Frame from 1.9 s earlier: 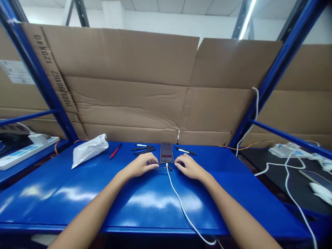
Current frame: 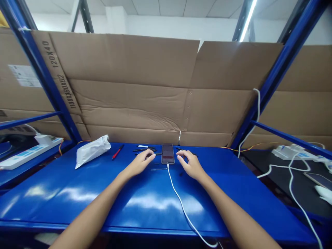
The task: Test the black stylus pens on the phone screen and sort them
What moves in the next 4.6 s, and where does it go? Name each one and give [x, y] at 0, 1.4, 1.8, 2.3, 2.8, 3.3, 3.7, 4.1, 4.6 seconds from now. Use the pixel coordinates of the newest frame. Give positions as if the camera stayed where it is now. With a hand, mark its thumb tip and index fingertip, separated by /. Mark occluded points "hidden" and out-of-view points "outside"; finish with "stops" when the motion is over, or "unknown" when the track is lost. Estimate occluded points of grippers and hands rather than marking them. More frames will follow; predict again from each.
black stylus pen: hidden [163, 159] [166, 159] [167, 161] [163, 163] [157, 167] [160, 163] stops
left hand: [155, 155]/[154, 157] [167, 164]/[165, 161] [164, 161]/[165, 162] [164, 161]/[165, 162] [165, 164]/[165, 166] [156, 169]/[156, 168] [158, 166]/[156, 167] [162, 165]/[159, 167] [160, 163]/[158, 165]
right hand: [178, 156]/[176, 154] [168, 161]/[170, 160] [173, 159]/[172, 159] [173, 162]/[172, 163] [173, 166]/[168, 162] [175, 162]/[171, 160] [172, 166]/[169, 163] [173, 164]/[172, 167] [178, 159]/[178, 162]

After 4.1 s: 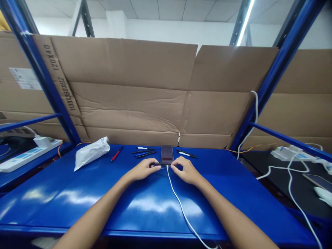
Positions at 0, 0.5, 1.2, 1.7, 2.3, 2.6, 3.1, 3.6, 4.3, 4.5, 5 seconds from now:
left hand: [161, 167]/[158, 169] [159, 164]/[157, 167] [162, 166]/[165, 165] [161, 165]/[164, 164] [161, 167]/[164, 165] [162, 168]/[165, 167] [162, 166]/[165, 167] [164, 167]/[167, 167] [162, 166]/[166, 165] [163, 166]/[165, 170] [164, 166]/[163, 173]
right hand: [172, 166]/[171, 169] [178, 160]/[177, 163] [171, 167]/[170, 166] [176, 167]/[174, 166] [177, 166]/[176, 168] [174, 167]/[172, 166] [173, 165]/[171, 165] [174, 158]/[176, 172] [172, 164]/[172, 163] [172, 164]/[171, 163] [172, 160]/[173, 169]

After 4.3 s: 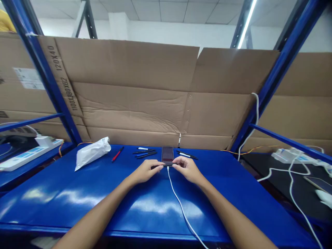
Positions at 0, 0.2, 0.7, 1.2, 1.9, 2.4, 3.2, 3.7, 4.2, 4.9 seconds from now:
black stylus pen: [168, 164] [167, 164] [168, 165] [169, 167] [168, 165] [161, 160] [167, 160] [151, 159] [148, 157] [147, 155]
left hand: [163, 167]/[166, 166] [164, 167]/[165, 171] [165, 167]/[164, 174] [165, 169]/[169, 170] [164, 167]/[168, 169] [161, 156]/[158, 149] [164, 162]/[164, 161] [146, 158]/[148, 158] [142, 159]/[142, 159] [145, 156]/[144, 155]
right hand: [173, 165]/[172, 164] [173, 165]/[172, 164] [173, 161]/[173, 170] [173, 160]/[180, 177] [172, 164]/[175, 170] [170, 163]/[172, 177] [177, 155]/[176, 167] [196, 158]/[194, 157] [195, 159]/[195, 157] [196, 149]/[195, 152]

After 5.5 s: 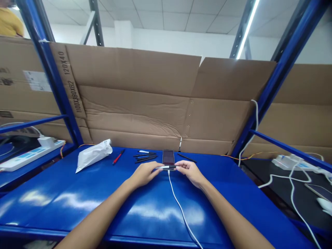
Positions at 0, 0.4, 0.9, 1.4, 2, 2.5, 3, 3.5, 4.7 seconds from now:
white-barreled stylus pen: [168, 167] [168, 168] [166, 169] [168, 169] [167, 170] [164, 168] [156, 165] [156, 175] [154, 168]
black pen grip section: hidden hidden hidden hidden hidden [173, 169] [178, 165] [175, 172] hidden
left hand: [162, 170]/[165, 166] [161, 168]/[165, 168] [162, 166]/[162, 169] [163, 168]/[163, 170] [164, 169]/[163, 173] [161, 166]/[160, 173] [154, 160]/[150, 170] [160, 169]/[158, 174] [155, 168]/[157, 169]
right hand: [176, 168]/[174, 165] [176, 164]/[177, 174] [175, 163]/[177, 172] [174, 166]/[176, 171] [173, 167]/[176, 172] [175, 167]/[173, 166] [179, 164]/[179, 167] [176, 173]/[175, 176] [178, 174]/[176, 171]

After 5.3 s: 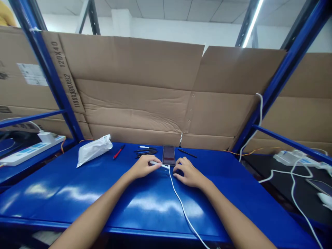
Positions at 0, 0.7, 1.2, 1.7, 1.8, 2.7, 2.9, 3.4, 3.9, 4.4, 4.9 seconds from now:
white-barreled stylus pen: [159, 165] [170, 164] [170, 165] [178, 157] [179, 157] [170, 170] [167, 178] stops
black pen grip section: hidden [175, 175] [175, 175] [175, 175] [175, 175] [175, 175] [175, 175] [175, 175] [175, 175] [174, 175] [172, 165]
left hand: [161, 164]/[162, 165] [160, 163]/[160, 162] [157, 157]/[153, 165] [158, 157]/[157, 160] [158, 157]/[158, 157] [162, 174]/[166, 171] [161, 181]/[162, 180] [166, 175]/[168, 174] [167, 175]/[168, 176] [167, 173]/[167, 175] [166, 166]/[168, 167]
right hand: [175, 174]/[174, 173] [176, 165]/[177, 168] [174, 169]/[175, 170] [176, 163]/[176, 165] [179, 162]/[178, 163] [176, 171]/[174, 168] [175, 179]/[176, 180] [181, 172]/[178, 173] [177, 171]/[176, 173] [178, 170]/[178, 171] [177, 166]/[173, 165]

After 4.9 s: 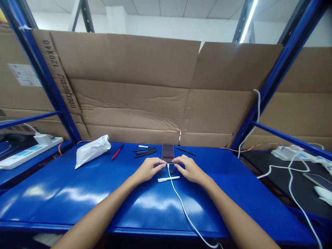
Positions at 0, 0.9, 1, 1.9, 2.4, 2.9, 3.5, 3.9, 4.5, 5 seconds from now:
white-barreled stylus pen: [169, 178] [169, 178] [169, 178] [169, 178] [169, 178] [169, 178] [169, 178] [169, 178] [170, 179] [162, 165]
black pen grip section: [171, 163] [170, 166] [170, 166] [173, 173] [173, 173] [173, 173] hidden hidden hidden hidden
left hand: [165, 165]/[167, 166] [167, 169]/[168, 168] [167, 169]/[168, 168] [157, 166]/[157, 165] [158, 164]/[157, 166] [160, 164]/[158, 167] [161, 165]/[159, 168] [157, 165]/[155, 166] [166, 181]/[166, 180] [161, 168]/[160, 168]
right hand: [176, 165]/[172, 164] [172, 168]/[168, 166] [171, 169]/[168, 167] [176, 167]/[175, 168] [176, 165]/[174, 167] [174, 166]/[172, 167] [172, 169]/[168, 167] [175, 172]/[172, 172] [177, 166]/[176, 166] [178, 165]/[176, 164]

